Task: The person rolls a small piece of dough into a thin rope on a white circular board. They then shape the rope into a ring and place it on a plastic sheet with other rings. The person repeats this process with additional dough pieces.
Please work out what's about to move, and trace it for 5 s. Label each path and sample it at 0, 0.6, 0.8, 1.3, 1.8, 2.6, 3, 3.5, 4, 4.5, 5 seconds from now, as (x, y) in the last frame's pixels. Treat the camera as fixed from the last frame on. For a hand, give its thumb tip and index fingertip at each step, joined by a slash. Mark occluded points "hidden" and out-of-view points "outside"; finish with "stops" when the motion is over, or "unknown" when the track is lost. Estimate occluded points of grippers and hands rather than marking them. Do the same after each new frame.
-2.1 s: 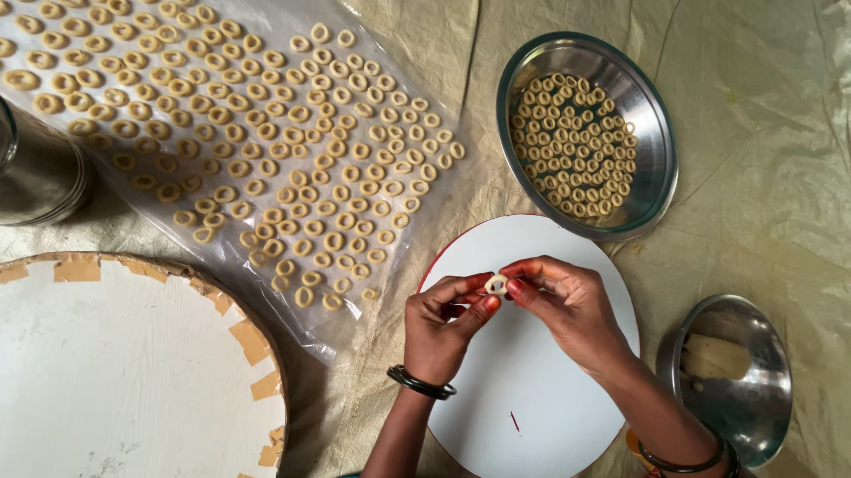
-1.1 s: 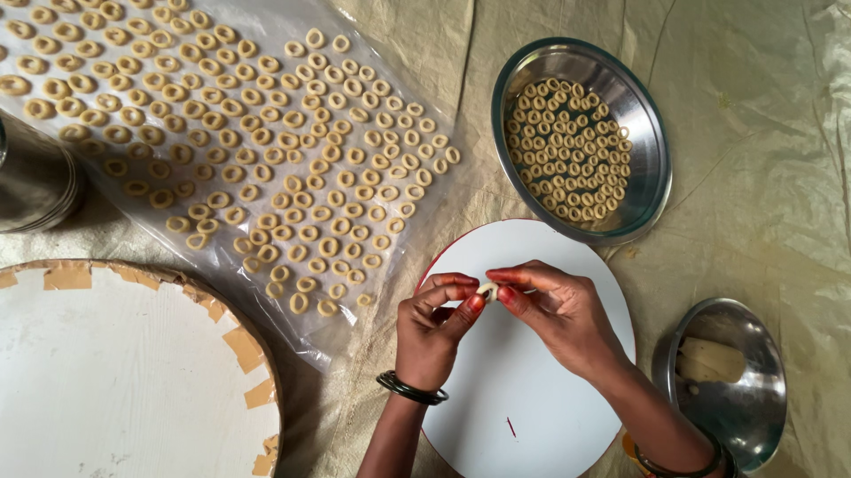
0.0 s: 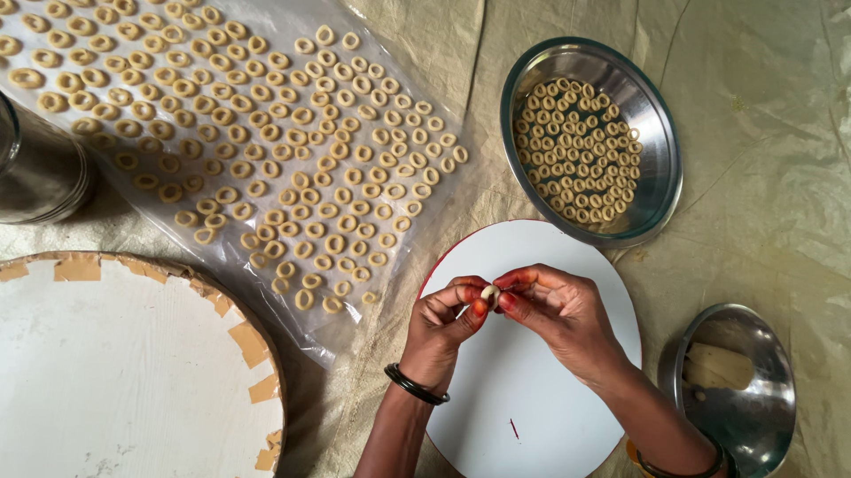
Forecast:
small dough ring: (489, 295) (489, 291) (489, 290) (491, 289) (505, 281) (536, 284) (437, 186) outside outside stops
left hand: (490, 307)/(491, 305) (472, 292)/(483, 289) (476, 298)/(480, 291) (480, 302)/(483, 290) (474, 296)/(477, 283) (348, 245)/(360, 234) (347, 232)/(366, 218) (369, 252)/(374, 238) (369, 253)/(371, 237) (397, 272)/(394, 271) (423, 312)/(424, 285)
right hand: (506, 301)/(498, 290) (506, 295)/(498, 282) (508, 291)/(497, 278) (503, 291)/(495, 282) (516, 292)/(514, 277) (552, 291)/(546, 276) (464, 195)/(466, 184) outside (334, 8)/outside (491, 311)/(504, 307) (441, 327)/(449, 310)

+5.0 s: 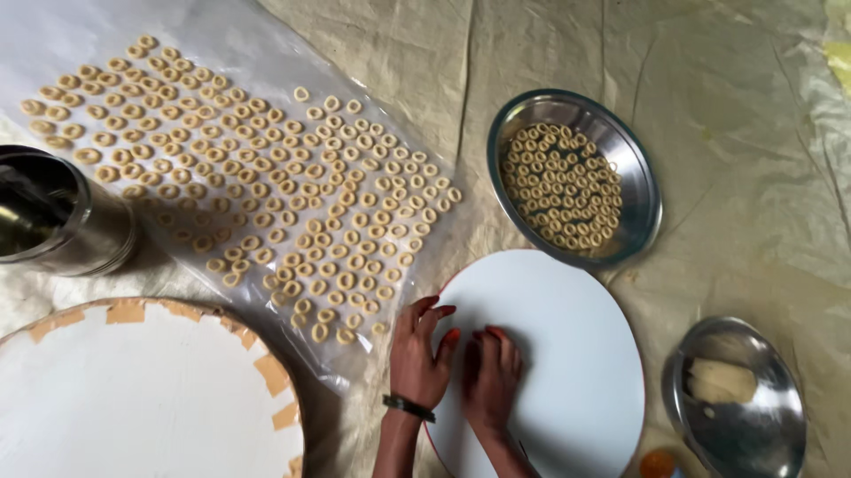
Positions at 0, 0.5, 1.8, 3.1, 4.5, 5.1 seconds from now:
thin dough rope: hidden hidden hidden hidden (665, 336) (550, 409)
left hand: (451, 334)/(449, 309) (374, 468)/(367, 417) outside outside (489, 463)/(466, 371) (497, 438)/(478, 360)
right hand: (473, 349)/(479, 333) (474, 356)/(481, 346) (472, 373)/(481, 343) (483, 451)/(479, 438) (667, 349)/(666, 325) (560, 396)/(558, 361)

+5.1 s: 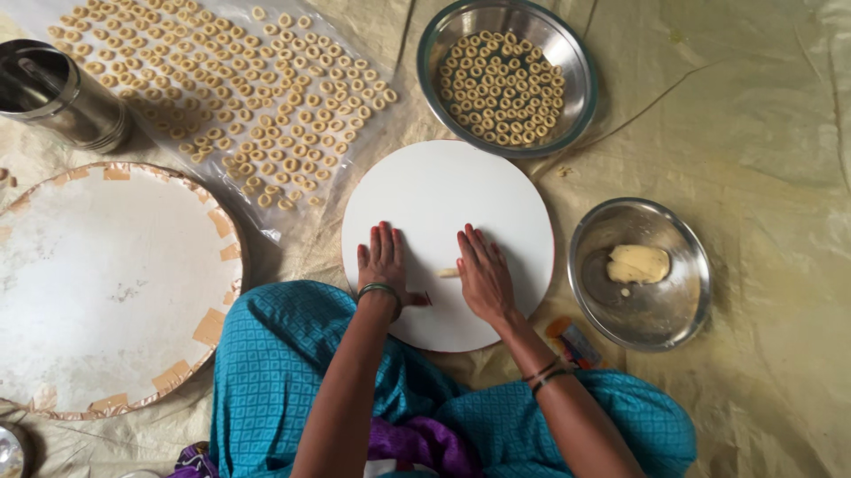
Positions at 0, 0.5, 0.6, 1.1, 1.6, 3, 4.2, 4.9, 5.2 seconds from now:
thin dough rope: (451, 272) hidden hidden hidden hidden (443, 245) (461, 260) (468, 247) (450, 252)
left hand: (407, 294)/(392, 231) (412, 247)/(398, 213) stops
right hand: (458, 261)/(462, 234) (429, 239)/(440, 207) (435, 199)/(447, 168) (431, 271)/(439, 238) (441, 198)/(451, 172) (437, 264)/(453, 231) (456, 285)/(477, 251) (470, 260)/(481, 229) (446, 280)/(461, 248)

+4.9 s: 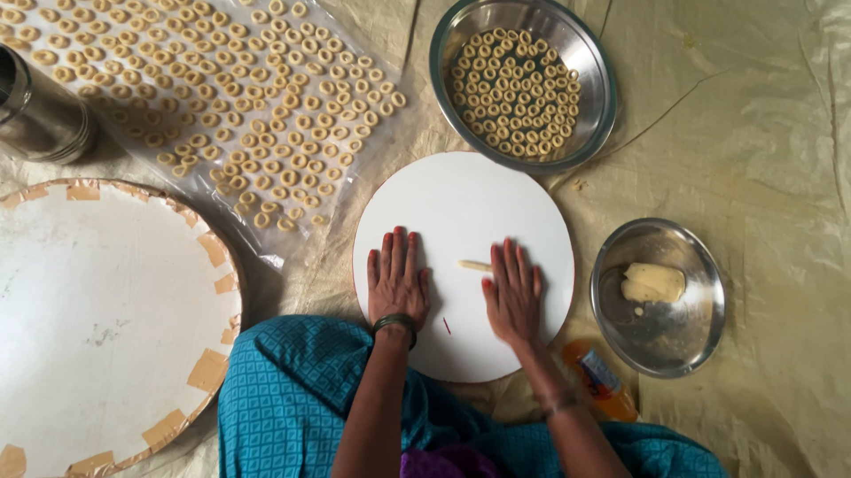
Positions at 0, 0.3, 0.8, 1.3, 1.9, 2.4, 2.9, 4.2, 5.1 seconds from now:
thin dough rope: (483, 267) (467, 276) (450, 231) (467, 261) (485, 235) (465, 277) (482, 236) (469, 253) (441, 235)
left hand: (423, 271)/(410, 234) (425, 271)/(412, 234) (426, 268)/(412, 231) (421, 267)/(408, 230) (484, 205)/(452, 162) (464, 298)/(451, 249) (485, 212)/(455, 166) (477, 251)/(461, 201) (502, 246)/(501, 197)
right hand: (484, 280)/(496, 246) (461, 305)/(476, 270) (450, 231)/(463, 198) (499, 290)/(528, 273) stops

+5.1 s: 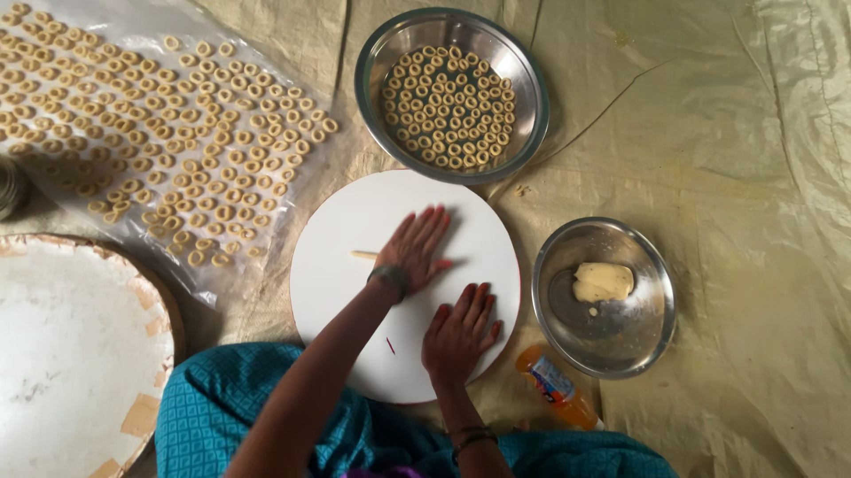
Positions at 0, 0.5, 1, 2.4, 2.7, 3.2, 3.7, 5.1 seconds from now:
thin dough rope: (386, 258) (390, 281) (397, 260) (399, 264) (398, 240) (389, 283) (405, 245) (400, 289)
left hand: (450, 263)/(444, 214) (458, 299)/(450, 253) (473, 261)/(466, 216) (474, 286)/(476, 238) (476, 220)/(462, 173) (430, 329)/(431, 281) (436, 210)/(412, 165) (401, 313)/(392, 260)

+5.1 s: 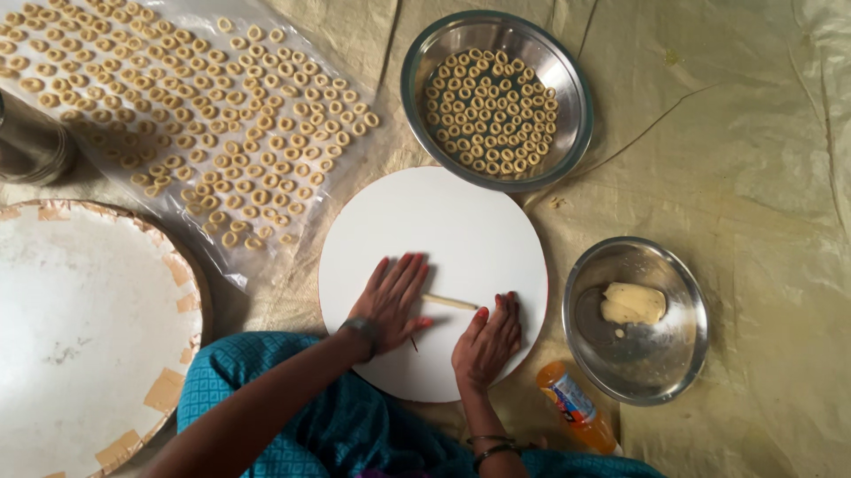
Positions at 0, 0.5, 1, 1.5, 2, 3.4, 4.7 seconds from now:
thin dough rope: (429, 297) (439, 270) (433, 278) (433, 278) (433, 278) (433, 278) (423, 251)
left hand: (430, 322)/(422, 267) (437, 253)/(421, 208) (445, 251)/(439, 226) (494, 233)/(492, 212) (522, 237)/(522, 213) (491, 229)/(490, 211) (403, 272)/(356, 252)
right hand: (482, 310)/(499, 295) (478, 306)/(496, 289) (487, 313)/(494, 293) (527, 365)/(451, 336) (539, 365)/(460, 335) (460, 390)/(393, 401) (438, 240)/(464, 209)

